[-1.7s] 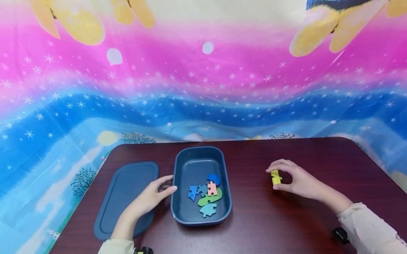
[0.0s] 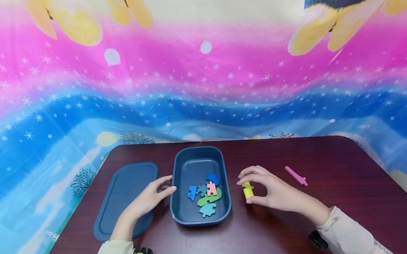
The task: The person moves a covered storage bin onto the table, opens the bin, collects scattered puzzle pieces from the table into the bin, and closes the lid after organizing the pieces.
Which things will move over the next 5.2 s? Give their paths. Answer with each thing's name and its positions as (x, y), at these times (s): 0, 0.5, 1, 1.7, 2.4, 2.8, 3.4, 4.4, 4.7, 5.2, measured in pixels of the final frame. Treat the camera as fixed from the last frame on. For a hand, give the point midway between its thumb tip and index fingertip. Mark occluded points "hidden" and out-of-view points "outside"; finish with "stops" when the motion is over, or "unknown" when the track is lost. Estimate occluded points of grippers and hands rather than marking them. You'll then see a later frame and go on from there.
yellow puzzle piece: (248, 190) (236, 191) (223, 195) (208, 202) (198, 204) (194, 205) hidden (187, 210) stops
right hand: (244, 195) (232, 195) (219, 200) (204, 207) (193, 210) (189, 211) unknown

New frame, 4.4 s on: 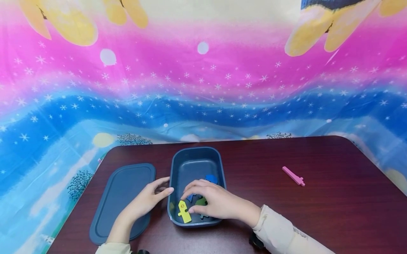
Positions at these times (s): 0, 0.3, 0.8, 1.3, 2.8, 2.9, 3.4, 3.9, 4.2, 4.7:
right hand: (187, 207) (188, 205) (196, 205) (206, 202) (253, 180) (256, 178) (269, 169) (278, 165) (285, 161) (293, 159)

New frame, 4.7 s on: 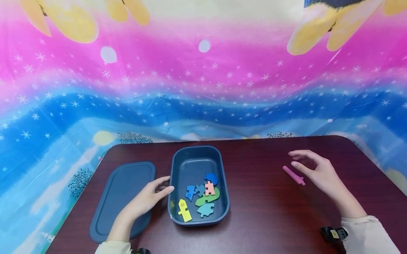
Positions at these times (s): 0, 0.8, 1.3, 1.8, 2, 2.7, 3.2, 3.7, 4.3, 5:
long pink puzzle piece: (294, 176) (294, 176) (294, 176) (294, 175) (295, 177) (293, 175) (289, 173) (284, 171) (270, 171) (254, 168)
right hand: (294, 159) (292, 164) (291, 169) (289, 171) (289, 171) (289, 172) (288, 171) (284, 170) (271, 171) (254, 169)

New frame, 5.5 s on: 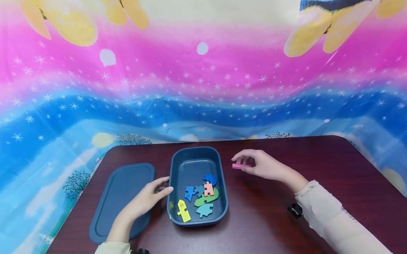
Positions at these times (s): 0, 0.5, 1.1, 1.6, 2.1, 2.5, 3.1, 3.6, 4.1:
long pink puzzle piece: (241, 167) (230, 163) (217, 163) (207, 165) (201, 168) (198, 170) (195, 172) (196, 180) (196, 180)
right hand: (239, 165) (228, 163) (214, 163) (205, 165) (199, 169) (195, 171) stops

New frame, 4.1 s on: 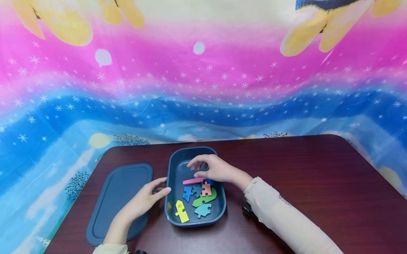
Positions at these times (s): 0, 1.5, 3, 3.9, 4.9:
right hand: (193, 172) (216, 182) (257, 168) (257, 167) (262, 165)

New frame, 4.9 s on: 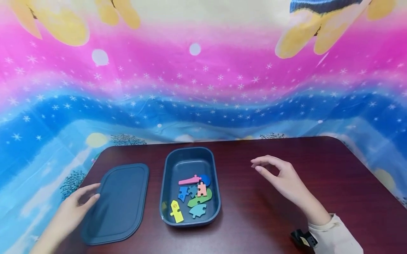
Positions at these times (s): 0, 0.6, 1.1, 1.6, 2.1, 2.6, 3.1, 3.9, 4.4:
left hand: (101, 189) (97, 195) (98, 197) (98, 197) (98, 197) (97, 199) (95, 198) (91, 193) (87, 187)

